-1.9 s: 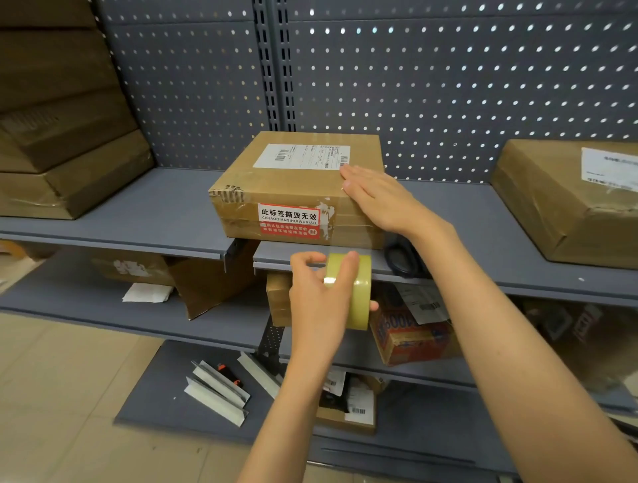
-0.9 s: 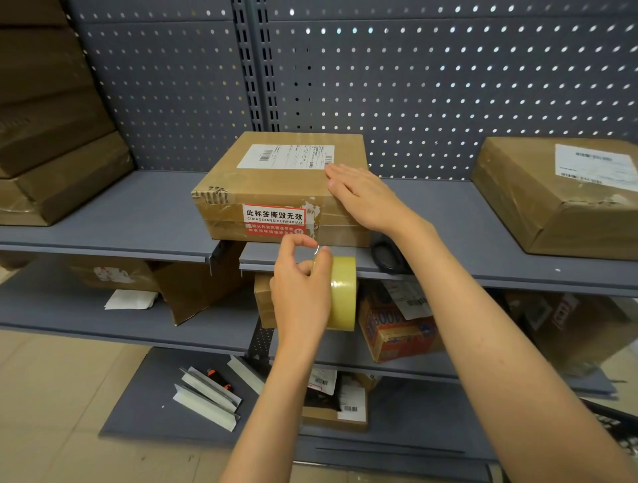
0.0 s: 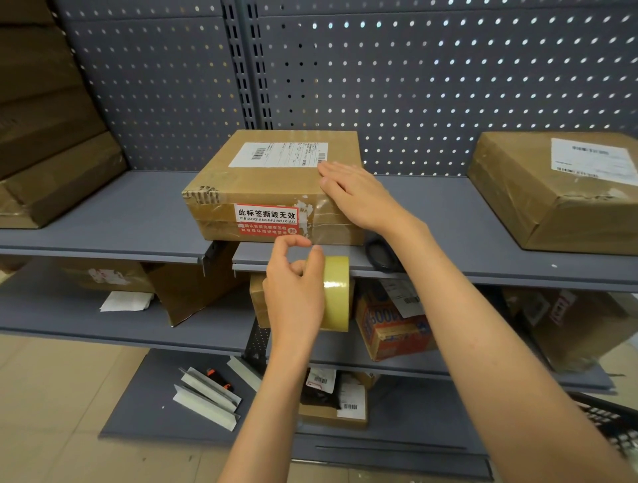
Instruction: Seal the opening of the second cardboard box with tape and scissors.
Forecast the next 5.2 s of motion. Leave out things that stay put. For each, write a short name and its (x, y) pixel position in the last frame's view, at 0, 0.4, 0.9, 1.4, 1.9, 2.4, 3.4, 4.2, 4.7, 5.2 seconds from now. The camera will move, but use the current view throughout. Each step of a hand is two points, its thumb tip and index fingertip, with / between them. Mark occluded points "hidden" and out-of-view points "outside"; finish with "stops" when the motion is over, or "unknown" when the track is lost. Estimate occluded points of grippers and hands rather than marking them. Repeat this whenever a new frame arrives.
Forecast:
yellowish roll of clear tape: (333, 293) (331, 292) (332, 290) (333, 290) (329, 289) (328, 290) (326, 289) (324, 290) (324, 292) (318, 299)
dark-handled scissors: (380, 251) (380, 251) (380, 251) (387, 241) (392, 239) (381, 219) (385, 275) (382, 266) (379, 271) (374, 272)
left hand: (315, 244)/(313, 243) (314, 243)/(319, 240) (317, 240)/(322, 238) (319, 241)/(322, 240) (315, 237)/(317, 238) (314, 238)/(321, 238) (315, 232)/(318, 236) (314, 235)/(320, 238) (309, 244)/(317, 246) (302, 251)/(309, 255)
right hand: (326, 178)/(322, 173) (324, 178)/(317, 164) (325, 173)/(322, 153) (386, 243)/(399, 231) (400, 241)/(409, 238) (373, 236)/(390, 220) (376, 297)/(393, 282) (377, 287)/(392, 283) (371, 290)/(394, 286) (361, 290)/(392, 278)

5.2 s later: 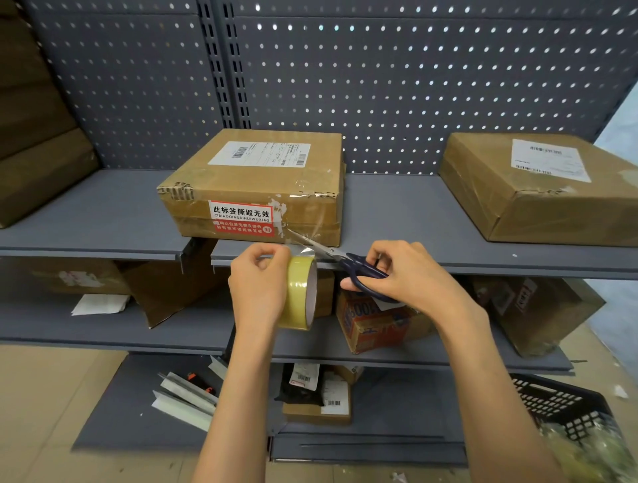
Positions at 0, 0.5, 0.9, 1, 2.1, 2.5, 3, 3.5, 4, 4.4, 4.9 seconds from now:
yellowish roll of clear tape: (297, 291) (290, 294) (287, 293) (285, 294) (283, 280) (307, 281) (320, 281) (319, 280) (324, 265) (323, 268) (316, 275)
dark-handled scissors: (349, 262) (336, 271) (330, 273) (329, 273) (385, 203) (381, 232) (368, 241) stops
left hand: (280, 245)/(288, 249) (273, 247)/(280, 250) (270, 246)/(276, 250) (270, 247)/(276, 250) (268, 228)/(273, 231) (293, 227)/(298, 233) (313, 224)/(320, 232) (320, 225)/(311, 226) (334, 238)/(345, 255) (332, 236)/(338, 266) (327, 240)/(334, 248)
right hand: (337, 281)/(367, 270) (315, 297)/(354, 278) (307, 303)/(347, 280) (305, 305)/(346, 282) (373, 221)/(404, 217) (380, 239)/(402, 234) (319, 221)/(309, 214) (322, 225)/(315, 228) (340, 210)/(335, 215) (342, 186)/(337, 193) (336, 190)/(332, 200)

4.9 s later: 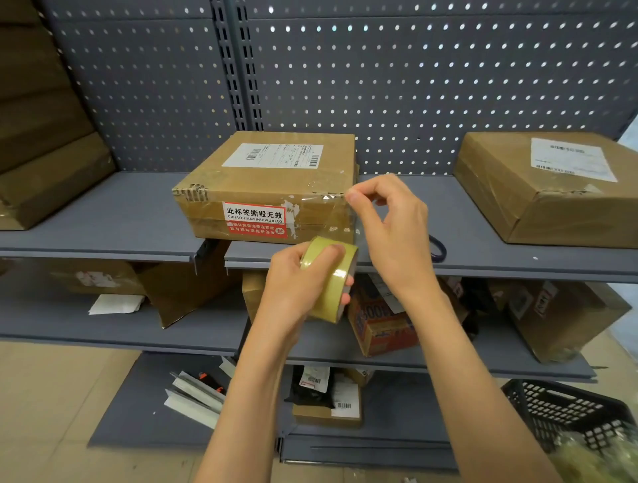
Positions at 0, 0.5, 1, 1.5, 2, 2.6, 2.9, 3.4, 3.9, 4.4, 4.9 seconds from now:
yellowish roll of clear tape: (330, 278) (326, 278) (339, 251) (334, 244) (333, 247) (329, 272) (329, 282) (331, 287) stops
left hand: (341, 243)/(349, 250) (338, 235)/(341, 255) (352, 213)/(358, 217) (347, 206)/(354, 212) (346, 213)/(353, 219) (341, 234)/(345, 254) (339, 235)/(326, 251) (315, 238)/(314, 240) (314, 234)/(313, 240) (313, 240)/(316, 239) (316, 236)/(321, 236)
right hand: (351, 191)/(347, 202) (338, 154)/(337, 164) (331, 141)/(329, 147) (329, 164)/(326, 169) (321, 168)/(314, 188) (326, 183)/(319, 167) stops

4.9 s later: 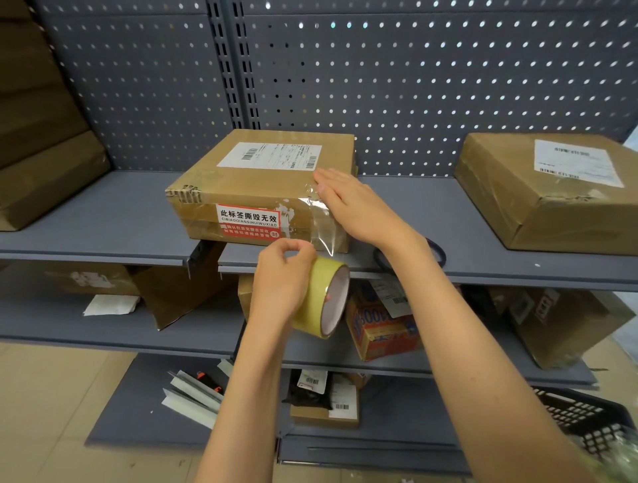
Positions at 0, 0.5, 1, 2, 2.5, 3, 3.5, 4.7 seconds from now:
dark-handled scissors: (385, 255) (385, 255) (385, 255) (392, 239) (395, 228) (397, 228) (409, 272) (381, 270)
right hand: (323, 186)/(315, 172) (323, 185)/(315, 171) (323, 184)/(316, 170) (386, 239)/(410, 230) (396, 229)/(419, 224) (380, 246)/(407, 231) (399, 301)/(419, 275) (382, 287)/(392, 277)

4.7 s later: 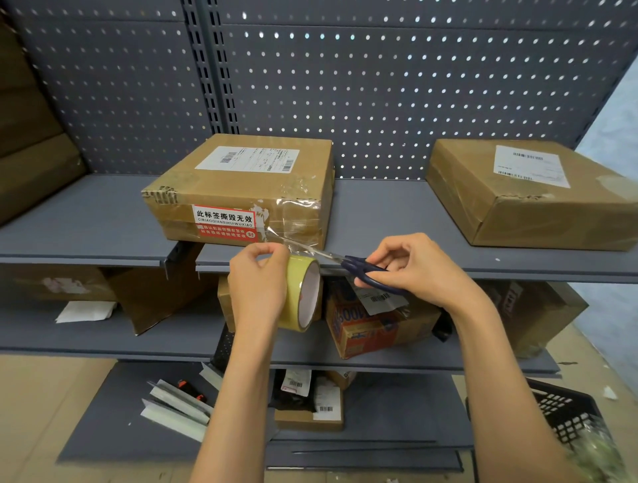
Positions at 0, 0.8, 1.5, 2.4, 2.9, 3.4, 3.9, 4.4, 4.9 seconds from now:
yellowish roll of clear tape: (298, 292) (290, 301) (271, 290) (291, 291) (267, 277) (165, 197) (133, 193) (129, 212) (103, 214)
dark-handled scissors: (350, 264) (341, 274) (344, 219) (366, 235) (361, 230) (380, 237) (398, 243) stops
left hand: (281, 243)/(287, 243) (269, 256)/(277, 257) (243, 240)/(250, 240) (274, 239)/(278, 241) (268, 229)/(255, 220) (174, 195)/(149, 165) (116, 197)/(103, 171) (116, 216)/(110, 195) (129, 174)/(134, 164)
right hand: (354, 281)/(363, 272) (335, 299)/(353, 278) (322, 246)/(347, 238) (373, 240)/(382, 234) (368, 218)/(374, 215) (331, 174)/(336, 172) (234, 156)/(251, 152) (191, 164)/(206, 161) (207, 164)/(222, 154)

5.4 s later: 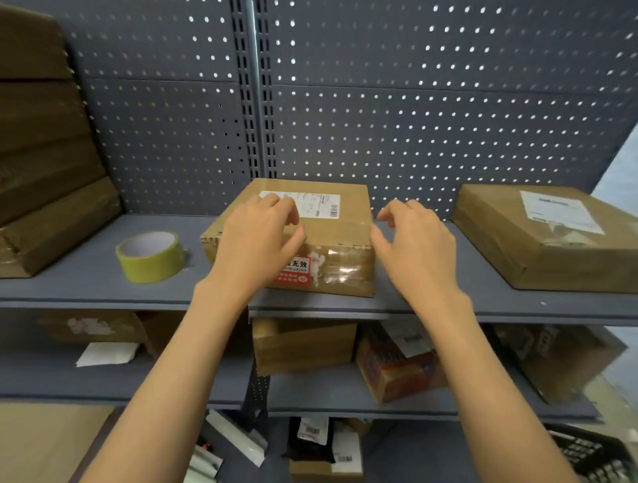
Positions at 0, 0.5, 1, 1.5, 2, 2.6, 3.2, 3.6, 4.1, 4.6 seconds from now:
left hand: (300, 220)/(292, 220) (345, 237)/(339, 232) (353, 256)/(341, 240) (349, 238)/(343, 229) (347, 259)/(339, 235) (345, 277)/(349, 219) (349, 269)/(352, 215) (359, 277)/(341, 232) (258, 222)/(225, 207) (249, 225)/(209, 221)
right hand: (376, 219)/(382, 212) (394, 231)/(383, 239) (357, 248)/(350, 224) (365, 229)/(358, 212) (352, 274)/(358, 221) (355, 261)/(358, 213) (355, 245)/(348, 218) (381, 249)/(380, 225) (361, 233)/(382, 219) (365, 227)/(387, 223)

